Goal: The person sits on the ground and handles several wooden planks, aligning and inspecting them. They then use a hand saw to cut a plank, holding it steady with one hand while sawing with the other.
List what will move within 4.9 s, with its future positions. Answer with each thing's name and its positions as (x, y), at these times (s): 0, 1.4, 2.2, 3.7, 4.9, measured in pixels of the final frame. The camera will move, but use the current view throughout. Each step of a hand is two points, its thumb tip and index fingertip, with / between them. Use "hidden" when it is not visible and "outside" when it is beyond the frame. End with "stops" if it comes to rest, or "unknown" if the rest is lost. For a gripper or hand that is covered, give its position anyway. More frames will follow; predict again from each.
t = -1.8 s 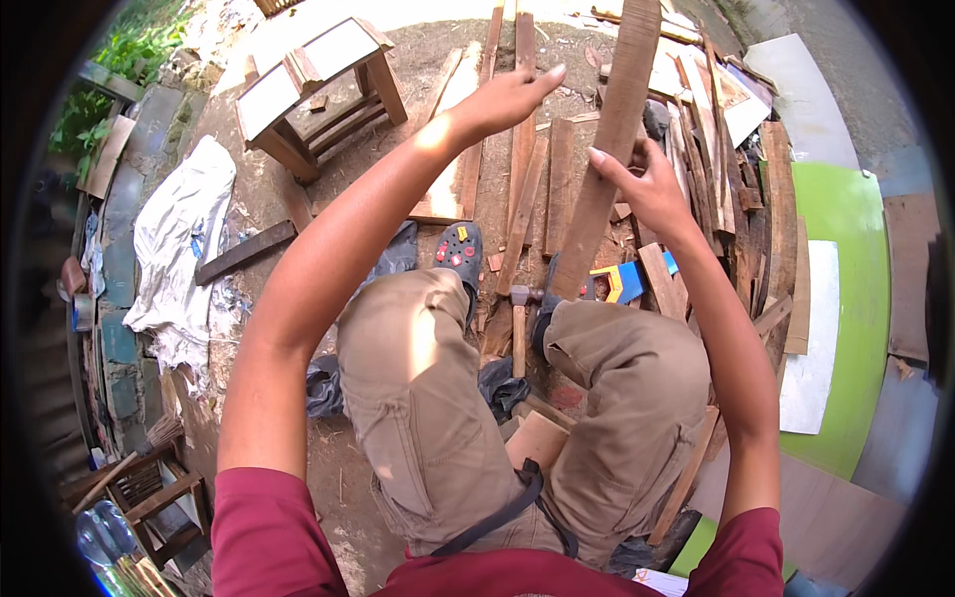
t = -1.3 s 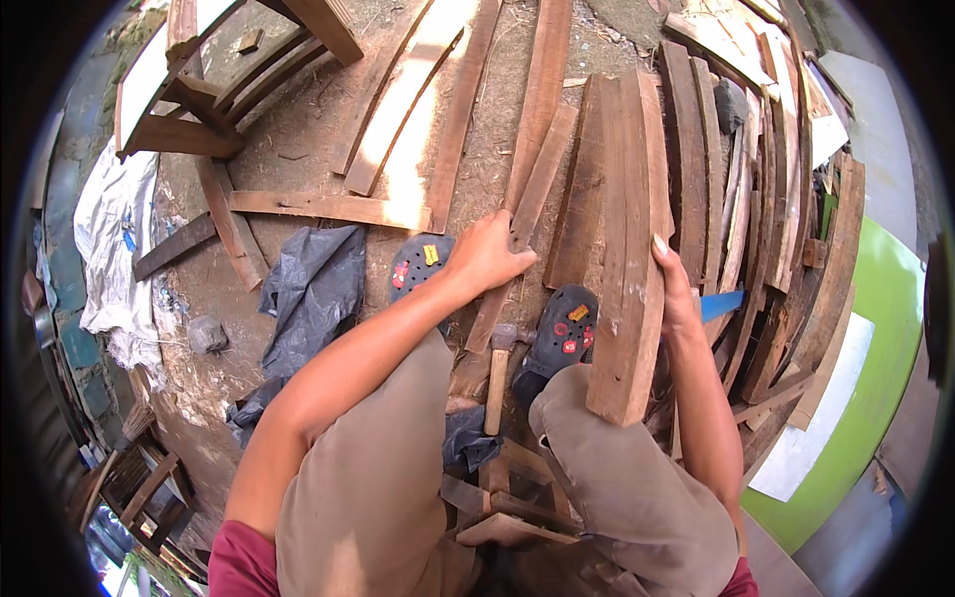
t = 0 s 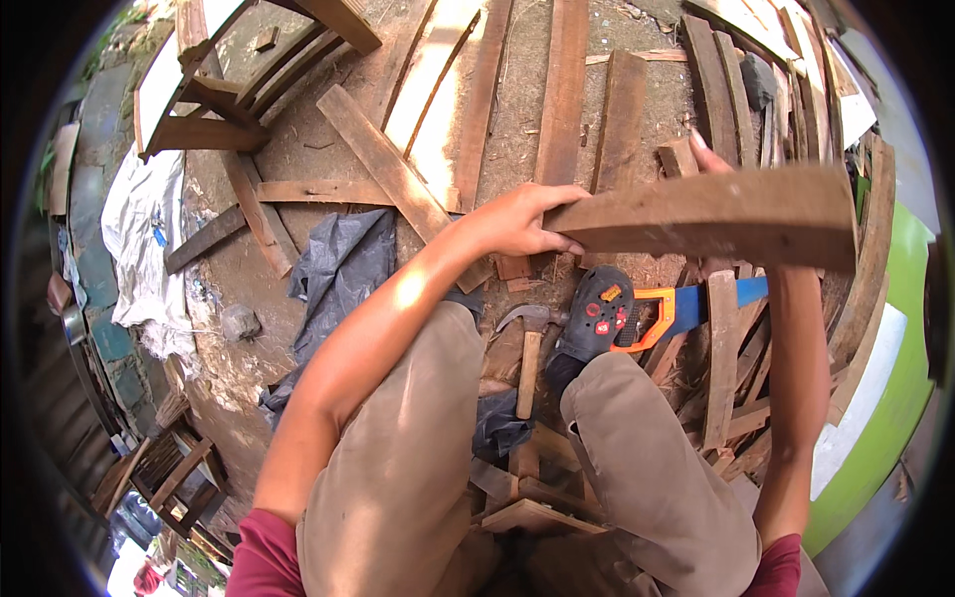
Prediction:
thick short wooden beam: (701, 216) (464, 292) (513, 336) (632, 331) (425, 297)
left hand: (572, 256)/(597, 206) (521, 251)/(527, 227) (505, 245)/(519, 225) (558, 225)/(554, 247) (519, 257)/(516, 237)
right hand: (700, 150)/(665, 208) (555, 263)/(562, 225) (561, 261)/(559, 230) (564, 255)/(563, 230) (550, 254)/(553, 228)

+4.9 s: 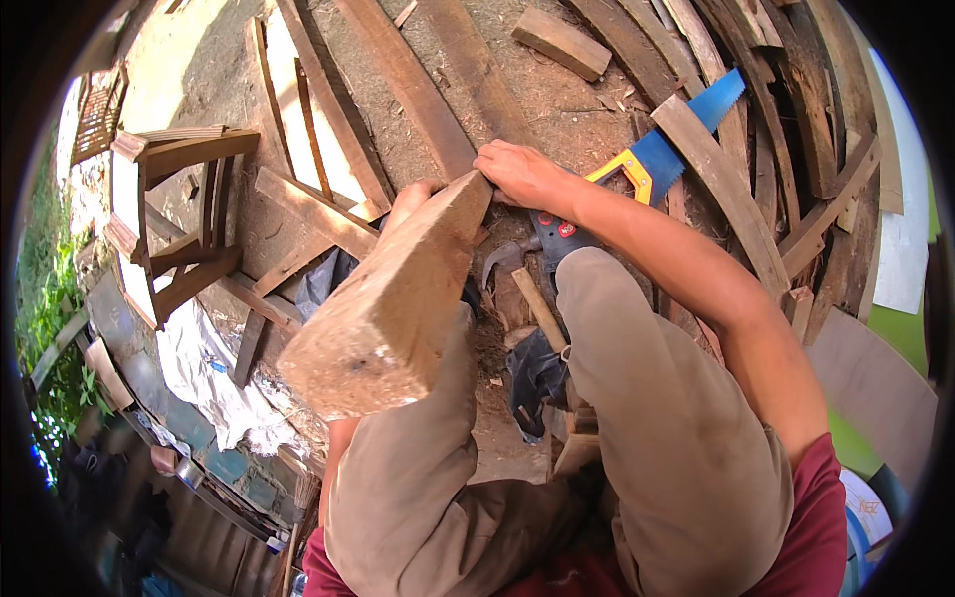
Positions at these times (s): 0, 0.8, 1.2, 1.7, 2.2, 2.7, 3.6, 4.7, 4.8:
thick short wooden beam: (403, 291) (447, 296) (451, 297) (514, 294) (487, 290) (385, 297) (399, 305) (408, 304) (408, 299)
small rusty nail: (582, 114) (582, 114) (582, 114) (582, 114) (582, 114) (572, 89) hidden hidden hidden
left hand: (458, 213)/(451, 197) (452, 246)/(446, 196) (462, 233)/(452, 188) (465, 243)/(460, 192) (463, 244)/(449, 188) (449, 233)/(437, 188) (440, 229)/(442, 195) (444, 238)/(440, 195) (449, 235)/(446, 191)
right hand: (496, 192)/(481, 168) (505, 186)/(490, 169) (502, 190)/(487, 164) (602, 118)/(596, 104) (622, 129)/(610, 116) (577, 105)/(577, 92) (461, 177)/(460, 169) (492, 155)/(488, 151) (487, 156)/(482, 151)

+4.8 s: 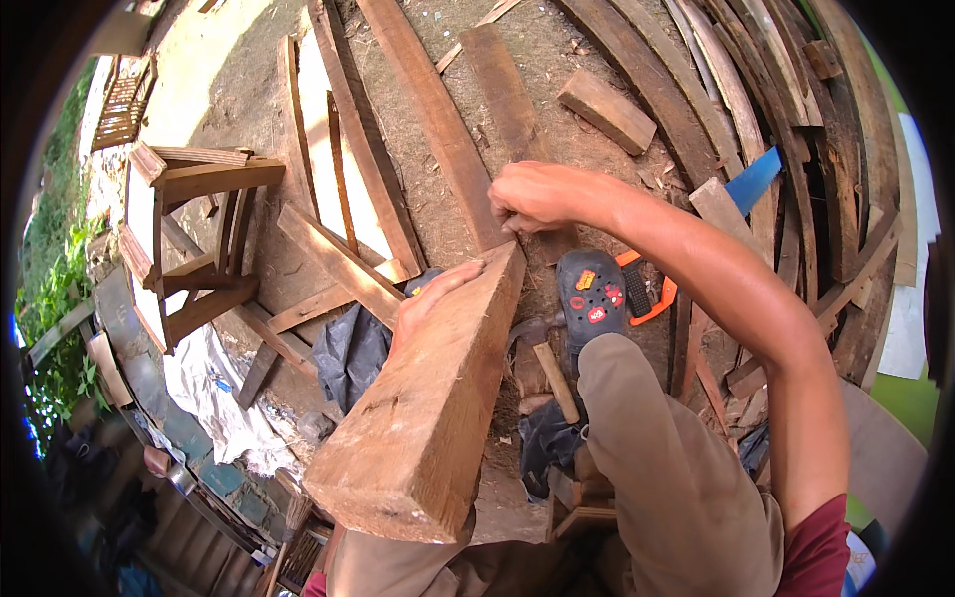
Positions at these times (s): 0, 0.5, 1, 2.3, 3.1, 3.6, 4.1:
thick short wooden beam: (433, 388) (440, 387) (451, 398) (342, 251) (639, 153) stops
long brown wooden plank: (433, 116) (433, 116) (433, 116) (433, 116) (433, 116) (419, 60) (495, 64)
left hand: (475, 318)/(473, 270) (472, 314)/(473, 273) (477, 330)/(476, 278) (462, 302)/(442, 264) (447, 280)/(453, 264) (404, 263)/(417, 249) (569, 104)/(549, 93)
right hand: (515, 229)/(511, 222) (524, 222)/(518, 217) (527, 225)/(519, 223) (509, 318)/(505, 233) (505, 244)/(527, 180) (489, 224)/(518, 163) (663, 354)/(676, 270)

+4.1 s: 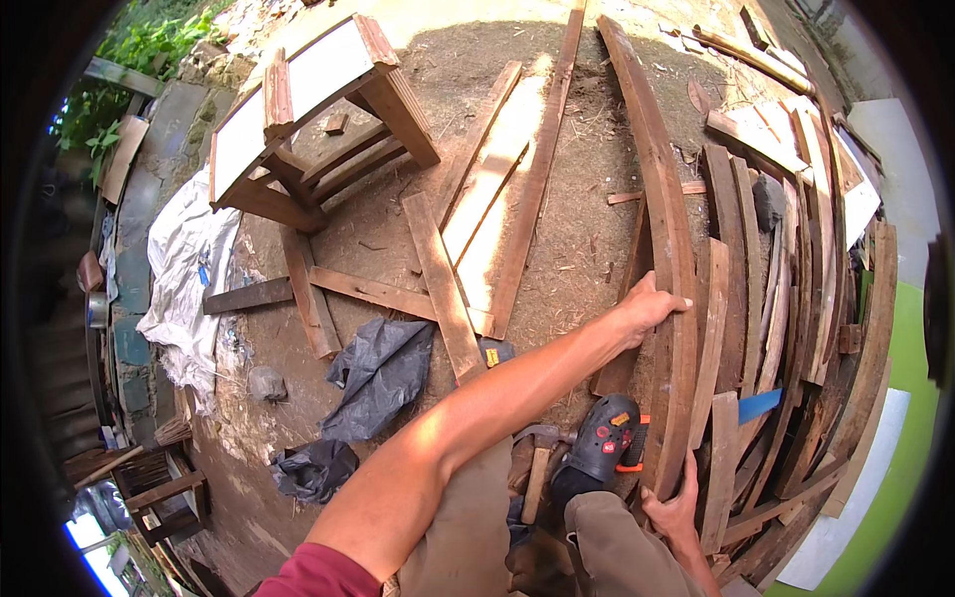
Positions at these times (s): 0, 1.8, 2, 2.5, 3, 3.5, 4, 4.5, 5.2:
long brown wooden plank: (668, 239) (471, 323) (487, 293) (556, 308) (539, 316) (541, 313) (496, 313) stops
short thin wooden slat: (445, 290) (445, 290) (445, 290) (501, 340) (778, 341) (771, 337) stops
hand saw with orange handle: (742, 409) (742, 409) (742, 409) (742, 409) (742, 409) (742, 409) (719, 415) (689, 424) (733, 433)
left hand: (692, 298)/(675, 278) (515, 358)/(542, 304) (511, 313)/(530, 258) (507, 323)/(526, 266) (513, 337)/(536, 289) (547, 347)/(553, 286) (551, 351)/(555, 296) stops
right hand: (642, 496)/(680, 442) (673, 406)/(718, 358) (651, 408)/(691, 382) (520, 378)/(523, 372) (753, 406)/(749, 402) (647, 444)/(659, 434) (622, 450)/(644, 431) (633, 450)/(655, 445) (689, 466)/(698, 467)

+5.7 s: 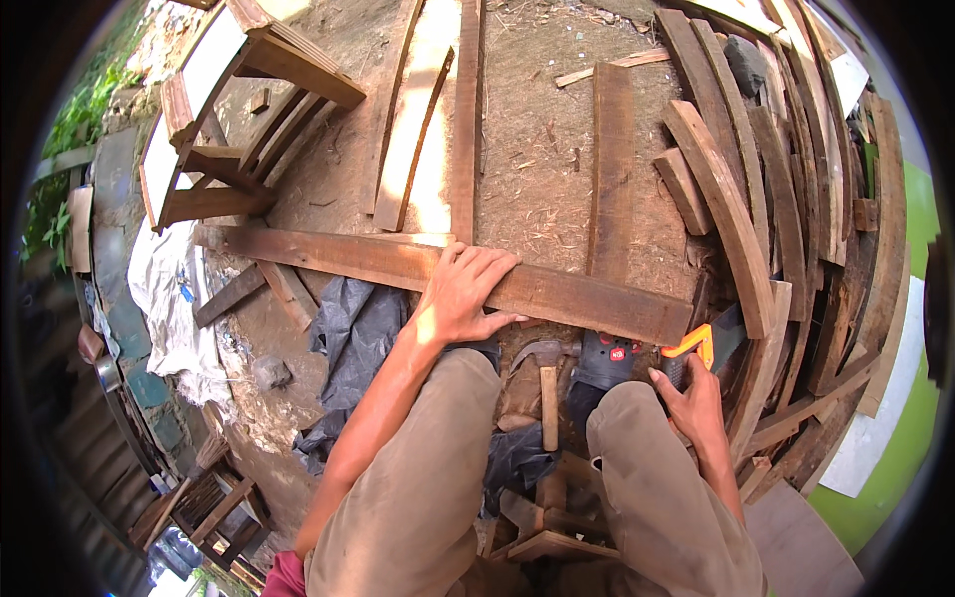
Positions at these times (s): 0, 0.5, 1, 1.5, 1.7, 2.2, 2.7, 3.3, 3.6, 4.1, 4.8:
long brown wooden plank: (448, 273) (421, 276) (424, 307) (429, 302) (451, 256) (454, 206) (467, 206) (428, 211) (427, 205) (433, 206) (446, 211)
hand saw with orange handle: (713, 343) (700, 343) (695, 342) (699, 346) (715, 344) (780, 414) (748, 368) (764, 247) (882, 271) (805, 318) (697, 265)
left hand: (517, 318)/(512, 255) (516, 328)/(521, 272) (490, 366)/(504, 316) (491, 356)/(504, 307) (507, 298)/(511, 240) (541, 239)/(527, 176) (620, 245)/(587, 181) (620, 241)/(581, 184) (625, 242)/(585, 184) (633, 206)/(585, 181) (606, 178)/(578, 181)
right hand: (657, 375)/(681, 374) (648, 380)/(670, 369) (649, 381)/(667, 373) (657, 379)/(673, 373) (677, 381)/(694, 379) (759, 478)/(764, 475) (717, 474)/(699, 481) (732, 356)/(717, 359) (883, 403)/(849, 406) (763, 406)/(743, 415) (672, 326)/(663, 334)

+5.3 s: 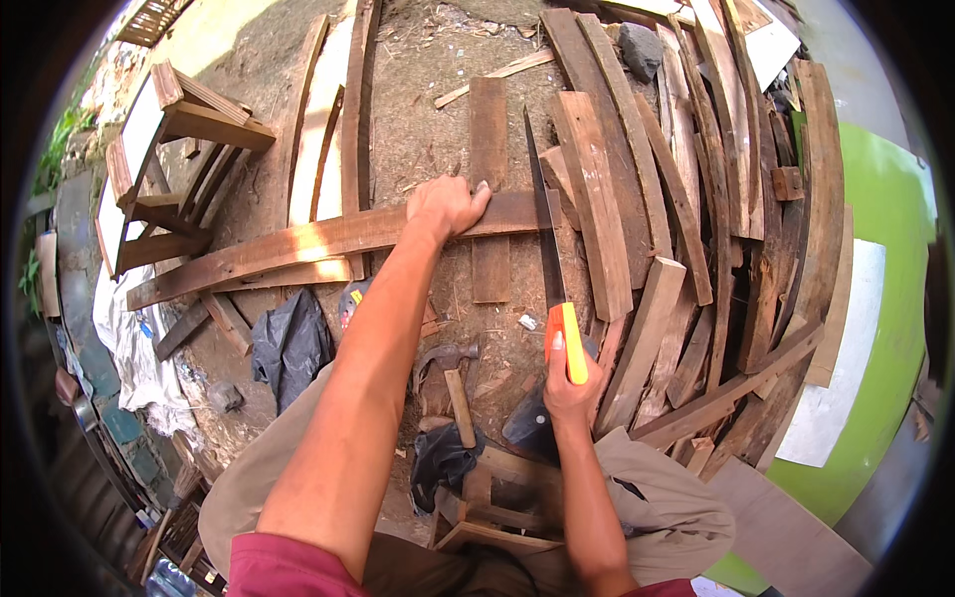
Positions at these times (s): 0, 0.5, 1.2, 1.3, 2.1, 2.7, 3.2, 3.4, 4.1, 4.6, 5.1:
hand saw with orange handle: (552, 269) (560, 297) (555, 232) (551, 226) (558, 280) (552, 216) (551, 246) (568, 307) (557, 290) (559, 324) (567, 334)
right hand: (555, 340)/(551, 341) (568, 373)/(562, 376) (568, 301)/(557, 320) (562, 302)/(554, 316) (571, 354)/(557, 361) (559, 291)/(555, 317) (559, 328)/(553, 334) (576, 376)/(565, 383) (560, 367)/(556, 364) (565, 406)/(557, 410) (572, 409)/(561, 416)

